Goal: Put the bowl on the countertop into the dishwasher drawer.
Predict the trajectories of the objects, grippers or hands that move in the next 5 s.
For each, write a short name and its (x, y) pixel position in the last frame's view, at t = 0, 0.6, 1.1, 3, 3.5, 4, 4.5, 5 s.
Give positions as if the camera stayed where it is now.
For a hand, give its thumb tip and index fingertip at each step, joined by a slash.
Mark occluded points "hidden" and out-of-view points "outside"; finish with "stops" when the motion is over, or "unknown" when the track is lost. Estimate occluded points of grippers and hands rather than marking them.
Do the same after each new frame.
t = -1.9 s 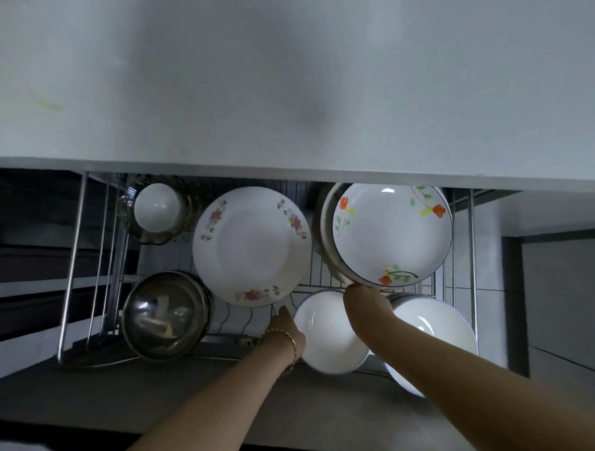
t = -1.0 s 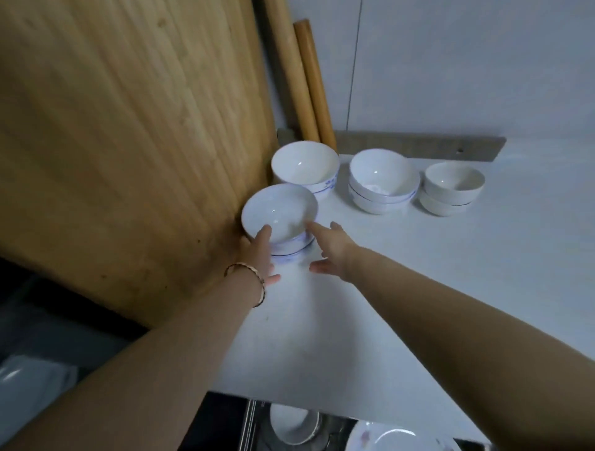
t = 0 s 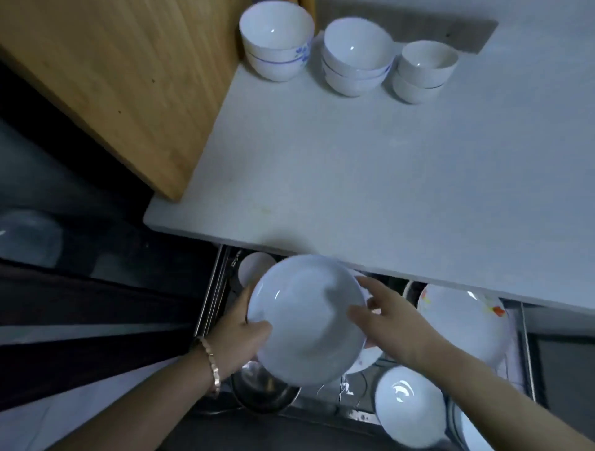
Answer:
stack of two blue-patterned white bowls: (308, 318) (266, 377) (265, 378) (271, 378) stops
stack of two blue-rimmed white bowls: (357, 56) (357, 56) (357, 56) (357, 56) (357, 56) (357, 56) (354, 82) (470, 248)
left hand: (274, 329)/(284, 286) (242, 377)/(251, 340) (240, 374)/(242, 334) (300, 307)/(294, 313) (296, 237)/(303, 245) (278, 100)/(283, 96) (315, 86)/(318, 95) (396, 254)/(413, 223)
right hand: (346, 308)/(336, 280) (294, 382)/(293, 353) (297, 377)/(300, 346) (369, 342)/(376, 340) (347, 263)/(343, 265) (355, 61)/(362, 83) (369, 107)/(365, 102) (491, 278)/(487, 253)

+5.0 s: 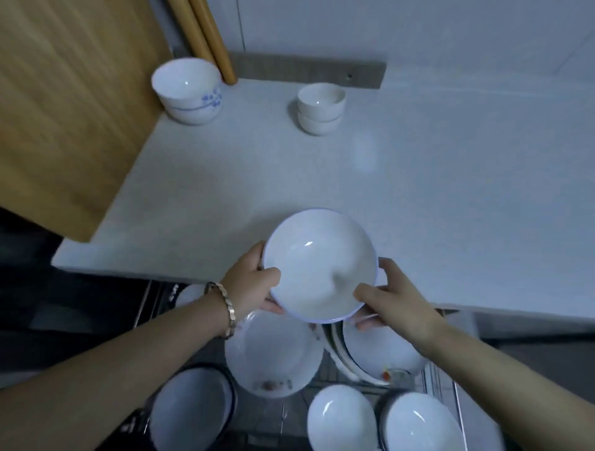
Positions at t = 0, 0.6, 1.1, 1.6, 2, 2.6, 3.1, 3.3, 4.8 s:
stack of two blue-rimmed white bowls: (320, 265) (362, 438) (357, 440) (355, 434) (355, 434) hidden hidden hidden hidden
stack of two white bowls with blue flowers: (188, 90) (188, 90) (188, 90) (188, 90) (188, 90) (188, 90) (200, 122) (227, 170) (358, 445)
left hand: (274, 276)/(287, 245) (321, 431)/(324, 396) (316, 444)/(317, 401) (316, 420)/(311, 411) (235, 276)/(244, 285) (163, 156)/(174, 156) (162, 141)/(167, 147) (198, 161)/(200, 170) (306, 366)/(306, 360)
right hand: (354, 291)/(354, 268) (391, 425)/(379, 408) (381, 417)/(378, 407) (369, 417)/(371, 402) (310, 279)/(308, 283) (194, 92)/(212, 112) (222, 143)/(218, 142) (261, 192)/(250, 188) (375, 385)/(379, 372)

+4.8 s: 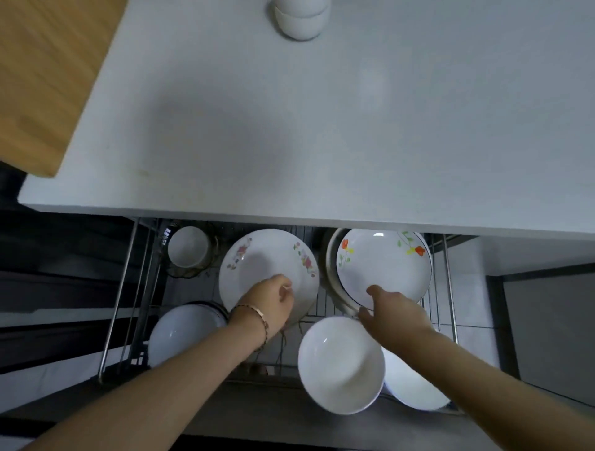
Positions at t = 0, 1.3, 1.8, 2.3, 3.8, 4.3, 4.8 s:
stack of two small white bowls: (301, 16) (283, 107) (259, 325) (269, 357) (277, 353) (273, 354) (268, 355)
left hand: (290, 288)/(292, 284) (230, 91)/(233, 102) (227, 335)/(234, 300) (181, 355)/(190, 344) (252, 342)/(261, 331) unknown
right hand: (361, 303)/(367, 293) (281, 115)/(272, 109) (258, 340)/(275, 301) (274, 375)/(284, 365) (278, 362)/(284, 355) unknown

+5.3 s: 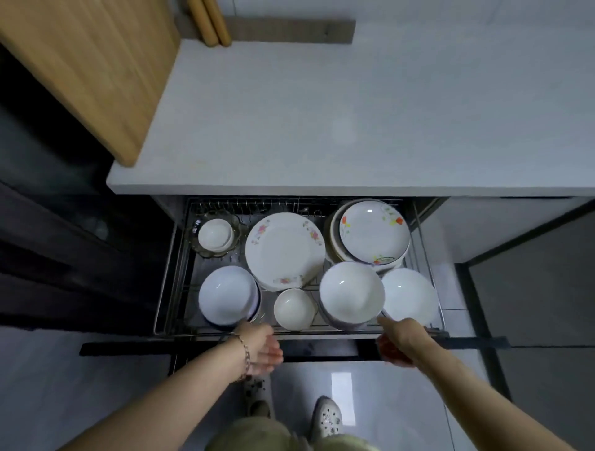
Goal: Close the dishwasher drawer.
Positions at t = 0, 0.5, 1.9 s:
dishwasher drawer with wire rack: (302, 274) (299, 271) (297, 233)
left hand: (271, 331)/(279, 348) (269, 357)/(285, 354) (272, 215)/(277, 203)
right hand: (377, 319)/(382, 338) (395, 349)/(394, 354) (364, 208)/(361, 195)

